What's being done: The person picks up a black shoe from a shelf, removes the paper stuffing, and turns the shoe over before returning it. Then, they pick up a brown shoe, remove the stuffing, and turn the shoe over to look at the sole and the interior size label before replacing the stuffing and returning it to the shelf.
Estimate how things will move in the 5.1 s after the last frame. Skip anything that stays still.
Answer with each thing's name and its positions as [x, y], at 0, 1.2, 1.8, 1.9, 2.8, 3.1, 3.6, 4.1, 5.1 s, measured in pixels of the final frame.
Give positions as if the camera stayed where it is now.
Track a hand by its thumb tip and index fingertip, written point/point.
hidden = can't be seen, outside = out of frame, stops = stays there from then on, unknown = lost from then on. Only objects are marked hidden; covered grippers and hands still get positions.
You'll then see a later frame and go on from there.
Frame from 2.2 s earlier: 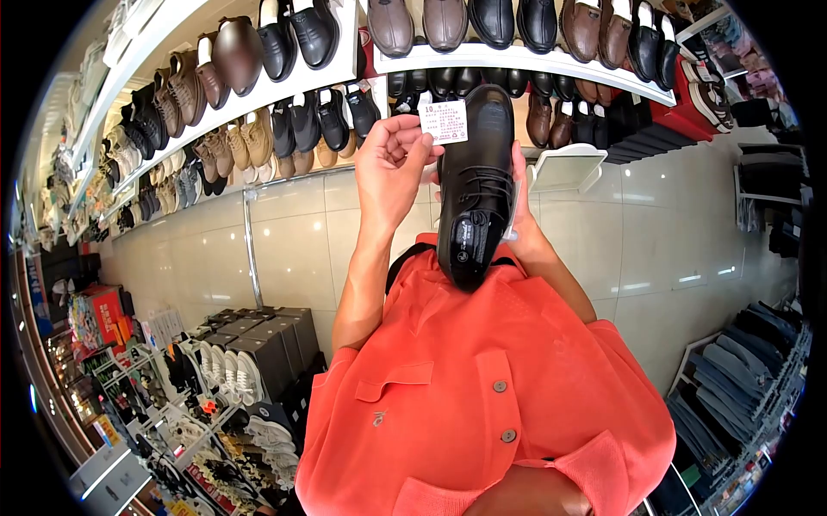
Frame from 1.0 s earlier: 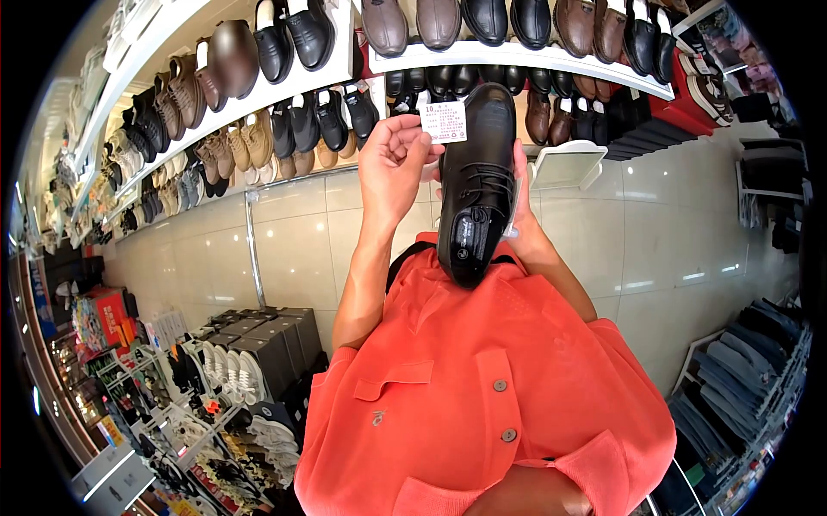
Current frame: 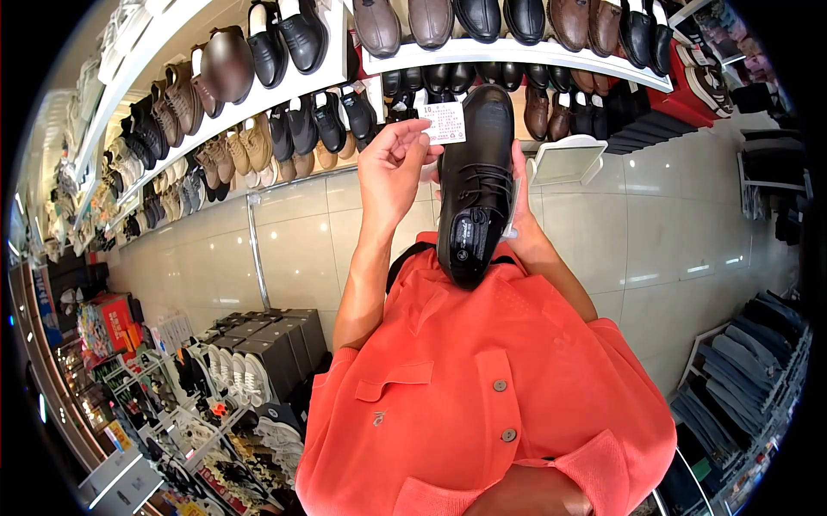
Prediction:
black lace-up leather shoe: [477, 186] [475, 185] [474, 182] [475, 182] [468, 131] [471, 172] [474, 171] [492, 161] [511, 169]
small white and magenta label card: [442, 123] [440, 122] [337, 128] [336, 130] [481, 152] [578, 473] [599, 472] [464, 187] [480, 234]
white paper shoe stuffing: hidden hidden [423, 155] [424, 154] [418, 152] [417, 151] [421, 146] [445, 132] [465, 132]
left hand: [426, 136]/[428, 123] [424, 135]/[425, 122] [344, 141]/[346, 134] [343, 143]/[345, 137] [443, 176]/[449, 154] [515, 403]/[528, 410] [514, 441]/[543, 443] [439, 202]/[435, 187] [441, 147]/[428, 119]
right hand: [520, 137]/[449, 142] [522, 136]/[449, 141] [521, 136]/[451, 141] [521, 135]/[450, 139] [510, 130]/[439, 139] [514, 128]/[441, 139] [519, 125]/[445, 136] [541, 126]/[470, 122] [564, 141]/[496, 121]

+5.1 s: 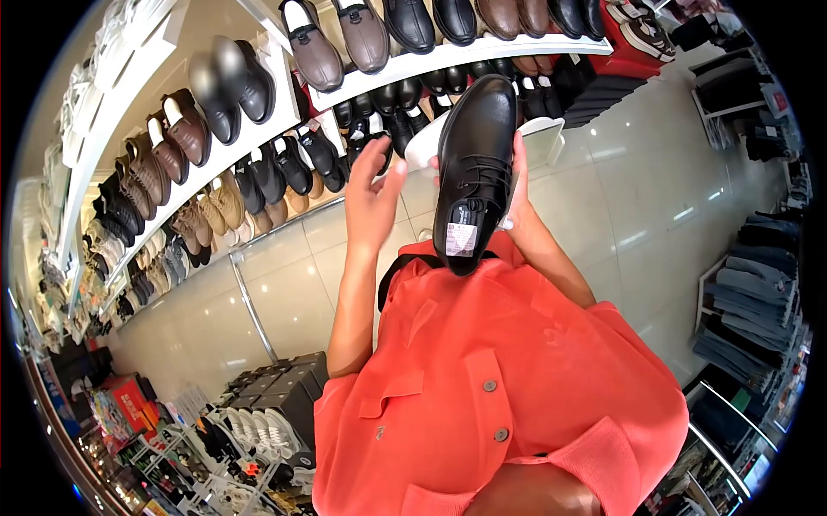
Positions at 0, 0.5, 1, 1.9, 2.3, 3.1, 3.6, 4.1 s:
black lace-up leather shoe: [476, 170] [464, 169] [443, 156] [426, 170] [428, 170] stops
white paper shoe stuffing: [424, 146] [391, 150] [404, 211] [379, 229] [389, 229] [404, 219] [403, 218] [390, 222]
left hand: [405, 166]/[386, 142] [388, 165]/[368, 147] [398, 232]/[377, 207] [390, 252]/[358, 221] [385, 259]/[382, 234] [416, 247]/[400, 229] [410, 245]/[399, 230] [395, 249]/[361, 217]
right hand: [519, 130]/[451, 128] [504, 124]/[437, 132] [488, 124]/[431, 125] [461, 132]/[424, 135] [463, 132]/[424, 135] stops

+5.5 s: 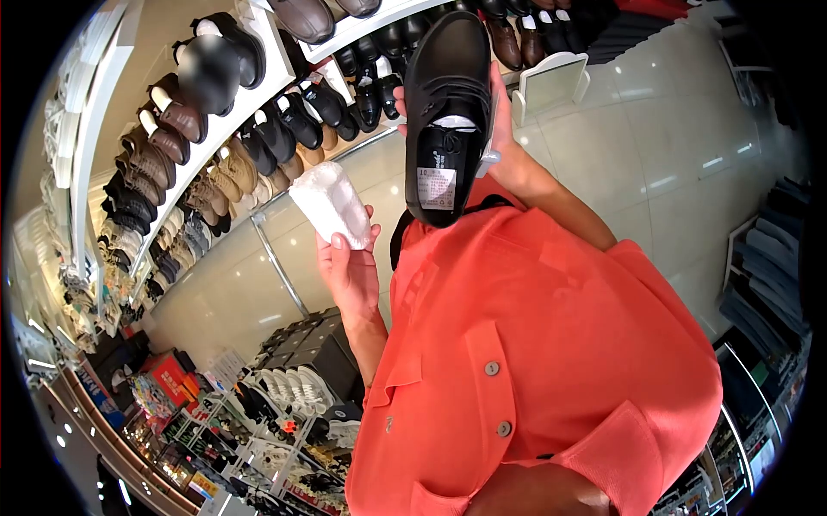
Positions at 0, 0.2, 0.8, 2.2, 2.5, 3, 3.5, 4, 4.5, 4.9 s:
black lace-up leather shoe: [447, 114] [437, 117] [447, 127] [444, 128] [444, 128] [444, 119] [425, 102] [387, 119] stops
small white and magenta label card: [437, 188] [428, 198] [456, 189] hidden hidden hidden hidden hidden hidden hidden
white paper shoe stuffing: [332, 205] [347, 203] [367, 192] [379, 172] [380, 173] [369, 167] [320, 154] [265, 150] stops
left hand: [334, 234]/[332, 201] [348, 232]/[348, 199] [348, 226]/[369, 186] [378, 197]/[398, 182] [383, 196]/[396, 181] [371, 195]/[392, 176] [327, 169]/[350, 146] [276, 157]/[282, 149] [281, 150]/[285, 147] [283, 156]/[288, 150]
right hand: [500, 60]/[409, 76] [489, 54]/[397, 76] [488, 67]/[408, 84] [472, 62]/[431, 74] [470, 62]/[429, 76] [482, 58]/[438, 69] [480, 63]/[441, 54] [440, 121]/[410, 99] [441, 120]/[415, 104] [440, 119]/[413, 105]

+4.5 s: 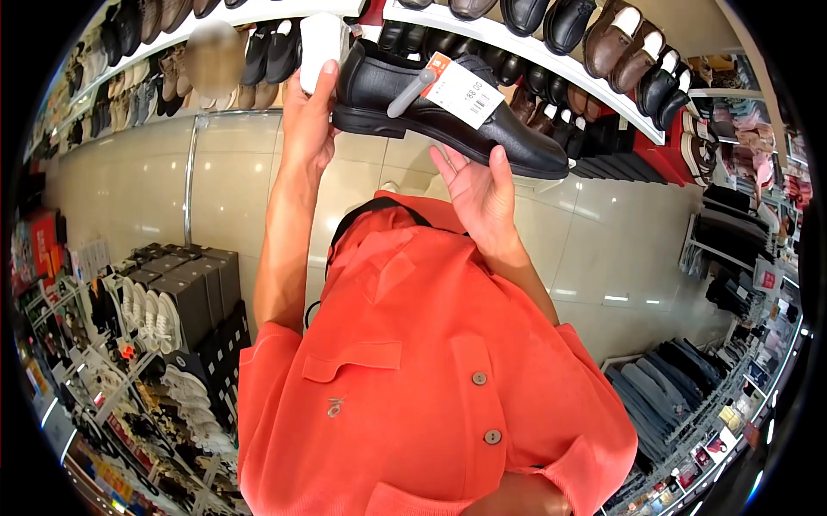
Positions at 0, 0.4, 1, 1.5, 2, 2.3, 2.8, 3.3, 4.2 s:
black lace-up leather shoe: [446, 110] [444, 111] [457, 111] [375, 48] [358, 37] [359, 34] [363, 36] [373, 54] [501, 128]
white paper shoe stuffing: [320, 50] [317, 55] [341, 83] hidden hidden hidden hidden hidden [359, 69]
left hand: [333, 61]/[327, 63] [326, 68]/[325, 68] [327, 103]/[362, 97] [306, 75]/[337, 63] [325, 48]/[355, 39] [346, 31]/[374, 26] [343, 42]/[368, 35] [306, 80]/[324, 68] [353, 105]/[346, 73]
right hand: [497, 145]/[473, 116] [495, 144]/[470, 115] [488, 135]/[487, 84] [414, 141]/[491, 32] [423, 99]/[481, 15] [427, 89]/[489, 8] [427, 92]/[481, 10] [416, 98]/[470, 23] [572, 99]/[458, 47]

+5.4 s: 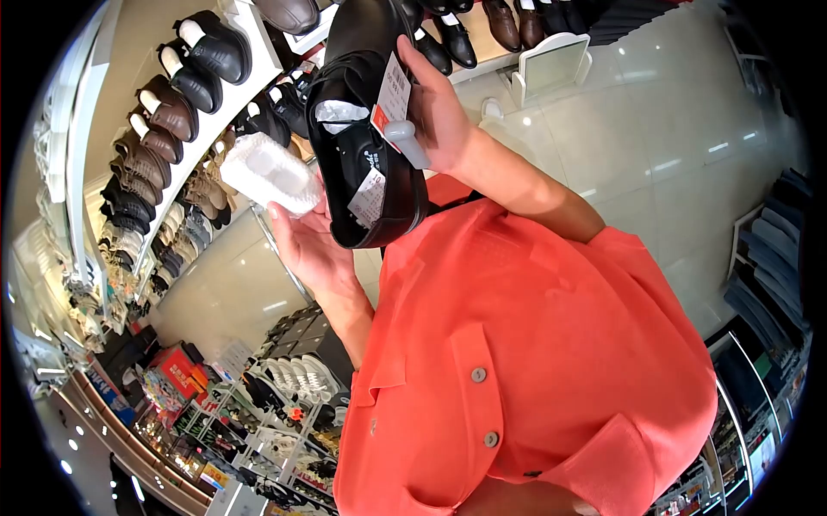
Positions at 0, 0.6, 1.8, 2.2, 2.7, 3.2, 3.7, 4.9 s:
black lace-up leather shoe: [366, 123] [371, 115] [387, 121] [386, 130] [379, 120] [377, 123] [395, 117] [384, 147]
white paper shoe stuffing: [271, 174] [283, 211] [369, 212] [368, 227] [368, 207] [365, 210] [389, 187] [399, 212]
left hand: [267, 207]/[282, 173] [302, 243]/[262, 198] [368, 217]/[319, 186] [368, 231]/[340, 184] [382, 197]/[341, 181] [377, 235]/[360, 183] [403, 228]/[362, 183] [396, 257]/[394, 203]
right hand: [410, 35]/[357, 76] [402, 43]/[359, 66] [408, 81]/[366, 103] [404, 86]/[368, 116] [397, 81]/[367, 107] [382, 88]/[353, 127] [411, 78]/[376, 108] [408, 92]/[376, 138]

